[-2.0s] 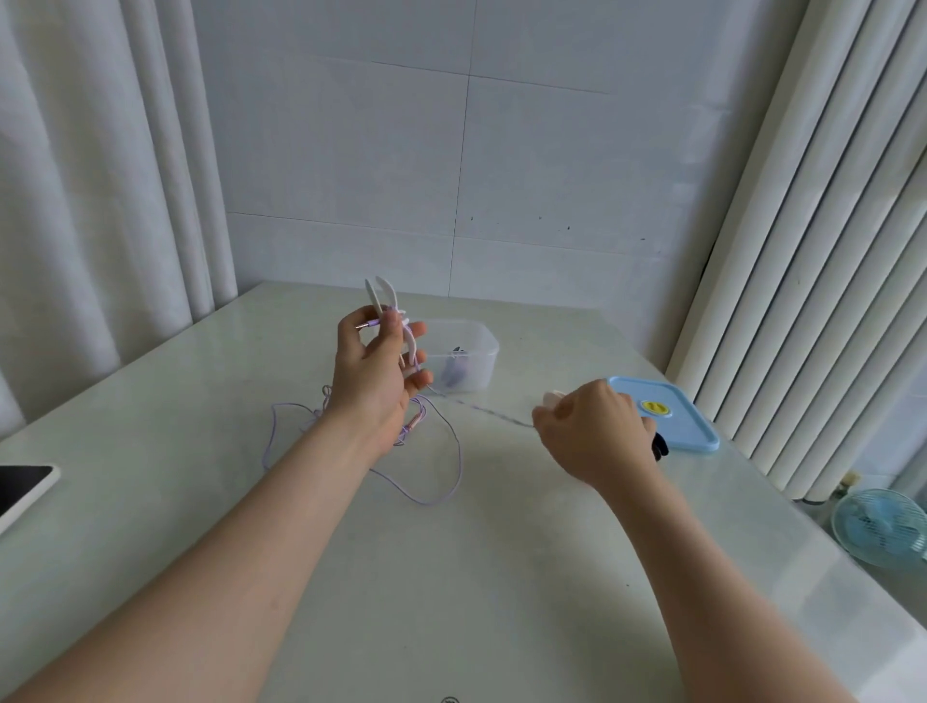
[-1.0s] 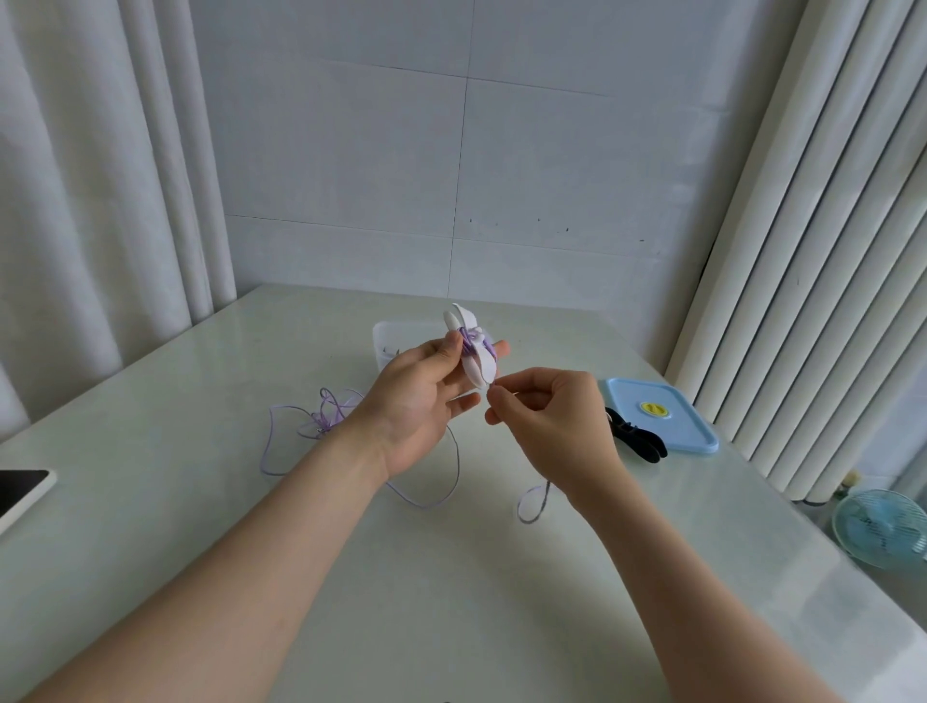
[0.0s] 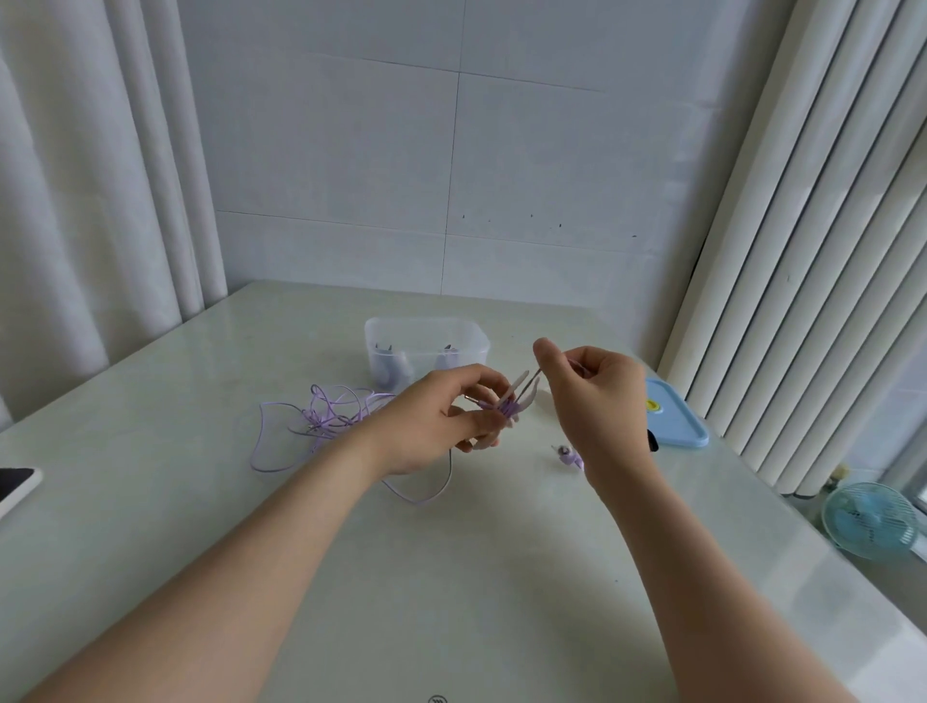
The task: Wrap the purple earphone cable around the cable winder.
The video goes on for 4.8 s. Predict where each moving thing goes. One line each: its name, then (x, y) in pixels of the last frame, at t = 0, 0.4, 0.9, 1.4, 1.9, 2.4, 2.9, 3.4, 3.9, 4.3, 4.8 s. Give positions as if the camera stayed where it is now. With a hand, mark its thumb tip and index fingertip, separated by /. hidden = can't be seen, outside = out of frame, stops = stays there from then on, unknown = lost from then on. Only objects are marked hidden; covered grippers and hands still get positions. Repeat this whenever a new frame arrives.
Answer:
white cable winder: (507, 407) (480, 347) (477, 375) (490, 406) (480, 368) (452, 357) (492, 406) (500, 401) (480, 367) (485, 347) (426, 298)
purple earphones: (507, 407) (480, 347) (480, 374) (493, 403) (483, 367) (458, 358) (495, 404) (501, 400) (482, 362) (481, 348) (426, 305)
left hand: (502, 413)/(511, 397) (471, 347)/(475, 342) (476, 368)/(475, 369) (493, 407)/(498, 404) (475, 361)/(473, 355) (456, 348)/(449, 346) (492, 402)/(499, 397) (485, 393)/(503, 394) (466, 358)/(483, 375) (389, 341)/(401, 330) (365, 351)/(381, 341)
right hand: (546, 342)/(557, 389) (500, 381)/(498, 415) (513, 361)/(502, 376) (528, 361)/(530, 374) (491, 401)/(490, 428) (468, 406)/(459, 429) (526, 382)/(523, 370) (531, 354)/(504, 392) (465, 370)/(485, 359) (473, 363)/(480, 354) (432, 316)/(443, 302)

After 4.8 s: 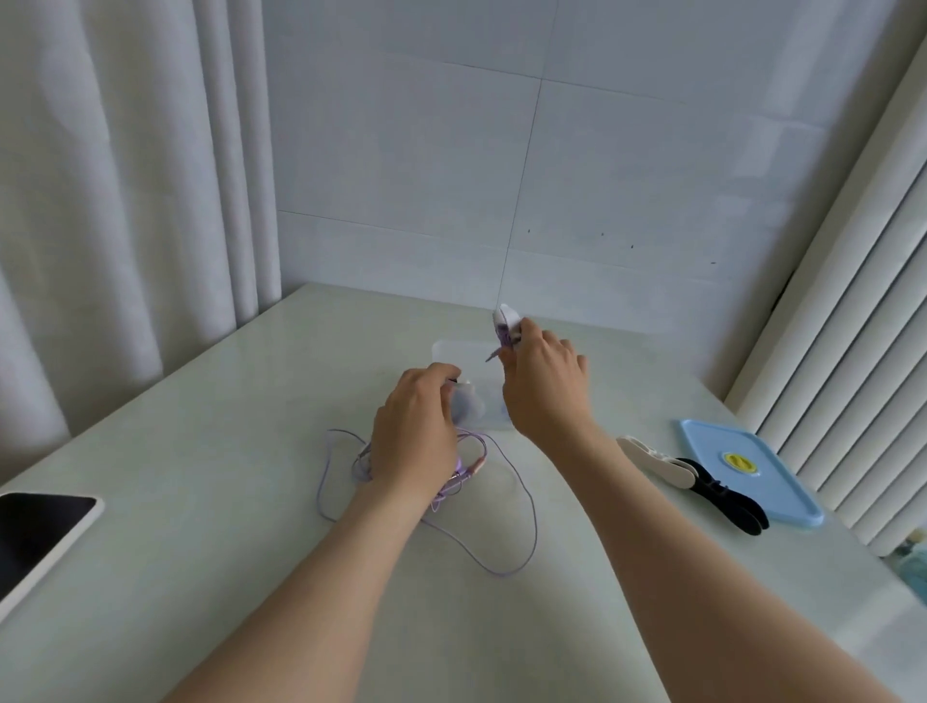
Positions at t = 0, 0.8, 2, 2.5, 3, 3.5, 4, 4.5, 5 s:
white cable winder: (507, 329) (503, 403) stops
purple earphones: (505, 336) (512, 410) (528, 413) stops
purple earphones: (461, 473) (461, 473) (508, 459) (498, 448) (476, 440) (482, 473) (484, 458) (488, 464) (472, 481)
purple earphones: (362, 465) (362, 465) (488, 471) (463, 474) (456, 473) (453, 491) (456, 466) (447, 472) (422, 492)
left hand: (438, 384)/(454, 372) (450, 379)/(454, 382) (494, 415)/(474, 455) (431, 362)/(436, 373) (416, 361)/(419, 370) (464, 386)/(468, 386) (414, 389)/(419, 373) (392, 429)/(420, 428) (406, 428)/(436, 428)
right hand: (512, 349)/(523, 333) (517, 371)/(520, 365) (568, 400)/(549, 410) (555, 389)/(551, 390) (598, 448)/(585, 439) (509, 432)/(509, 415) (524, 420)/(519, 431) (583, 370)/(573, 365) (504, 512)/(513, 534)

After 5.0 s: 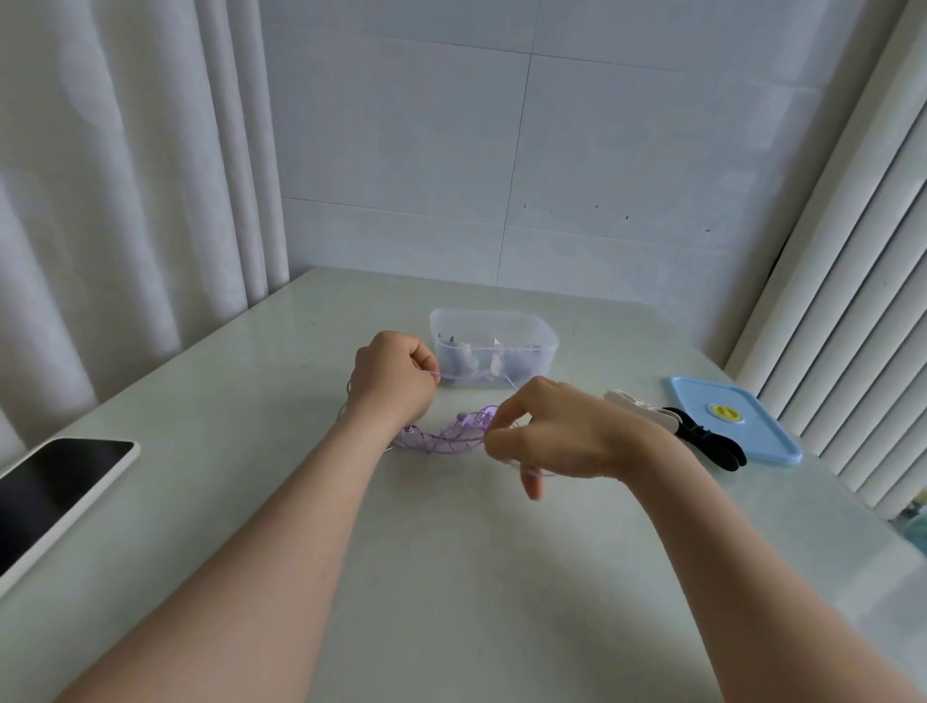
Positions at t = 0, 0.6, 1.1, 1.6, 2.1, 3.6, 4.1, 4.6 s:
purple earphones: (468, 426) (463, 438) (489, 414) (501, 404) (485, 396) (475, 397) (493, 403) (481, 400)
purple earphones: (423, 438) (412, 435) (448, 427) (465, 415) (464, 409) (448, 422) (464, 421) (463, 419)
left hand: (407, 381)/(434, 381) (398, 378)/(423, 371) (447, 388)/(453, 398) (467, 389)/(469, 387) (457, 316)/(469, 326) (405, 350)/(422, 320) (451, 360)/(463, 338) (464, 376)/(467, 364)
right hand: (493, 443)/(503, 465) (472, 448)/(450, 437) (521, 407)/(491, 397) (555, 391)/(542, 399) (527, 352)/(520, 369) (628, 305)/(598, 291) (530, 354)/(504, 340) (548, 353)/(511, 352)

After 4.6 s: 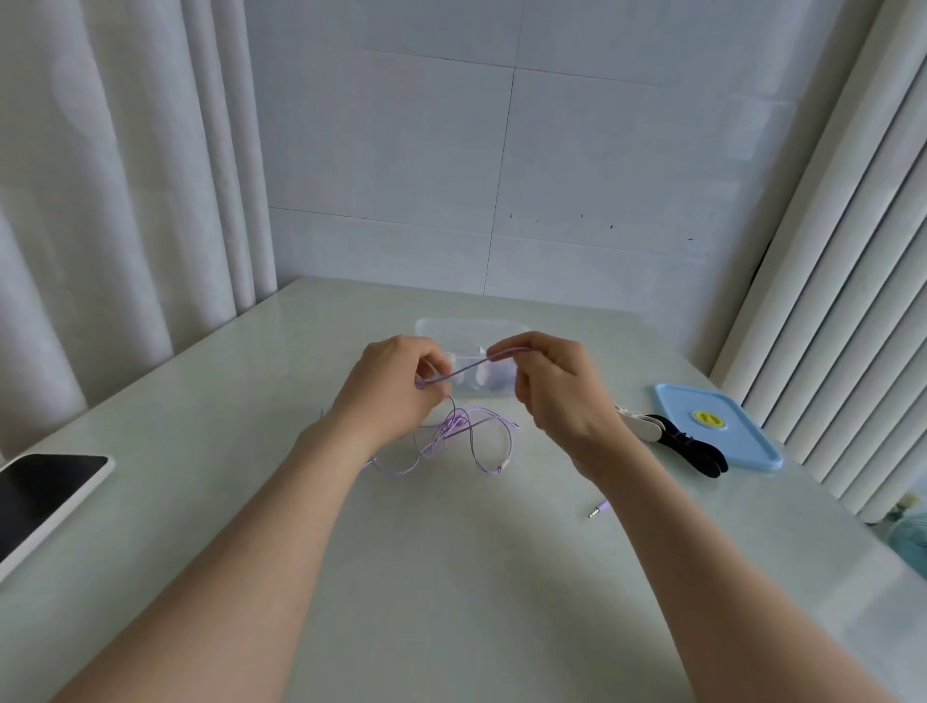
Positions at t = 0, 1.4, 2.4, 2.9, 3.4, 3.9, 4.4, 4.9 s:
purple earphones: (463, 410) (476, 414) (493, 355) (467, 382) (486, 392) (498, 386) (496, 406) (519, 388)
left hand: (447, 386)/(450, 374) (486, 371)/(481, 370) (463, 357)/(464, 345) (450, 340)/(444, 340) (459, 352)/(467, 363) (436, 341)/(447, 354) (391, 335)/(385, 370) (416, 382)/(459, 378)
right hand: (529, 362)/(493, 362) (501, 363)/(490, 357) (535, 319)/(532, 335) (506, 359)/(491, 368) (491, 351)/(485, 370) (530, 332)/(530, 359) (550, 302)/(532, 336) (613, 304)/(571, 327)

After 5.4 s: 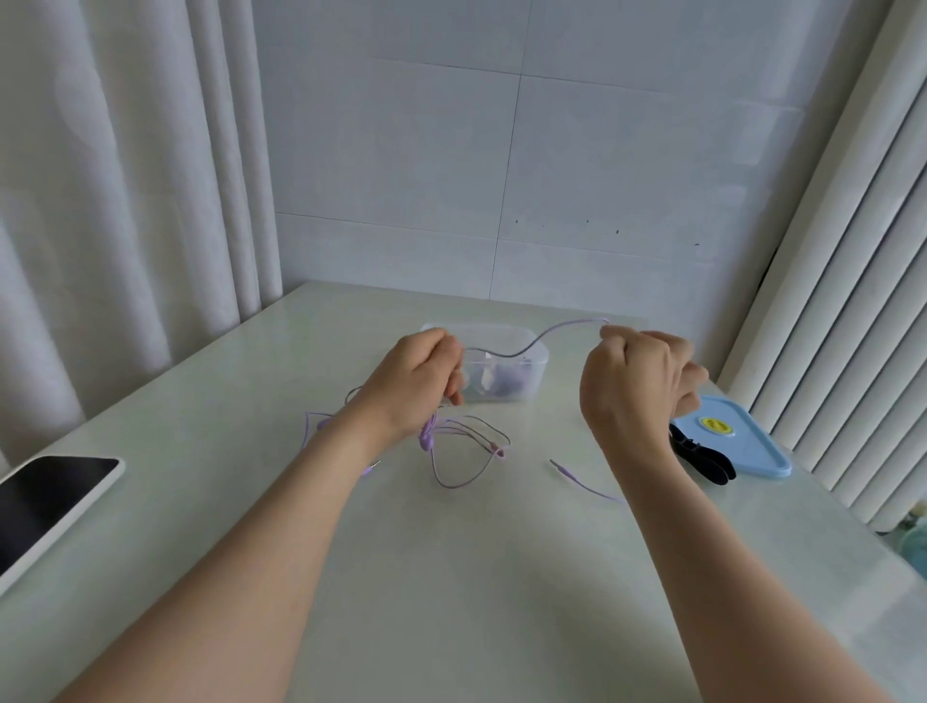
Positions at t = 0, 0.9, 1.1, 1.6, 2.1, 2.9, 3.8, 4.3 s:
purple earphones: (507, 355) (467, 383) (480, 374) (489, 364) (485, 373) (467, 381) (471, 378) (504, 350)
purple earphones: (437, 436) (436, 425) (440, 430) (431, 437) (430, 443) (422, 439) (419, 437) (430, 431)
left hand: (451, 344)/(453, 374) (434, 379)/(468, 366) (434, 396)/(473, 372) (461, 361)/(474, 382) (462, 335)/(467, 361) (458, 331)/(455, 374) (442, 351)/(424, 345) (416, 307)/(407, 349)
right hand: (623, 357)/(592, 343) (501, 355)/(502, 351) (521, 349)/(523, 354) (601, 326)/(584, 331) (540, 336)/(528, 350) (493, 378)/(486, 376) (503, 358)/(491, 369) (588, 339)/(570, 332)

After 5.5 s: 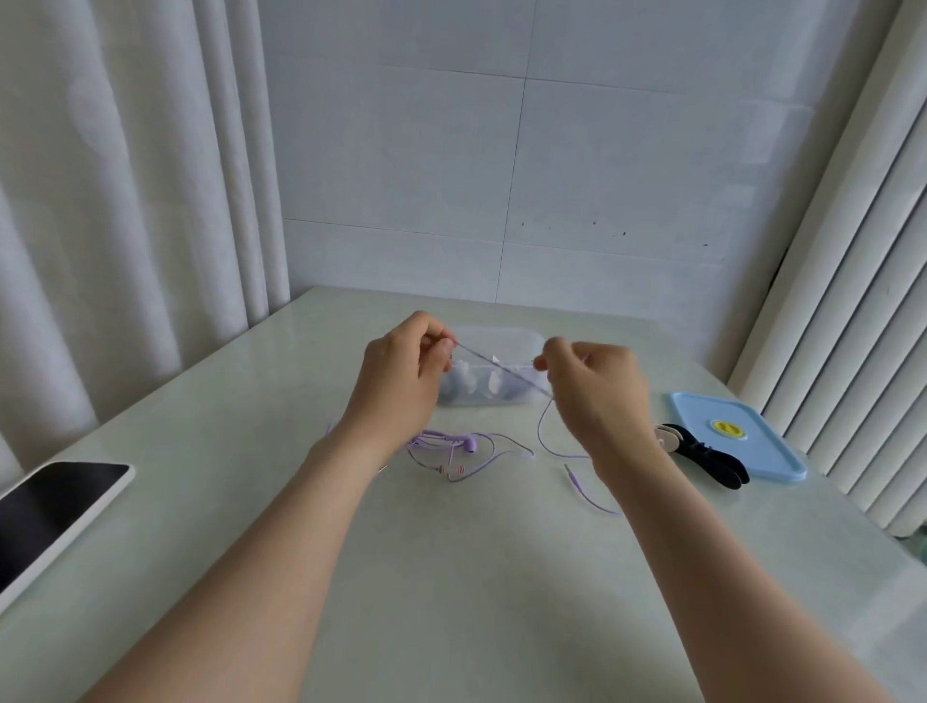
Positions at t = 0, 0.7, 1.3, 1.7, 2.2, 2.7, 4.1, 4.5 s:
purple earphones: (505, 370) (551, 476) (558, 538) (584, 556) (591, 567) (589, 562) (595, 585) (593, 584)
purple earphones: (442, 445) (391, 428) (348, 413) (395, 414) stops
black cable winder: (710, 458) (710, 458) (710, 458) (710, 458) (710, 458) hidden (561, 389) (553, 361)
left hand: (442, 340)/(448, 348) (531, 464)/(547, 487) (461, 413)/(429, 435) (538, 437)/(548, 443) (543, 401)/(561, 420) (537, 393)/(570, 392) (546, 364)/(554, 357) (545, 355)/(553, 344)
right hand: (558, 351)/(551, 388) (563, 433)/(575, 452) (543, 429)/(535, 464) (567, 477)/(601, 469) (566, 419)/(570, 445) (696, 460)/(695, 439) (558, 373)/(530, 380) (546, 370)/(528, 355)

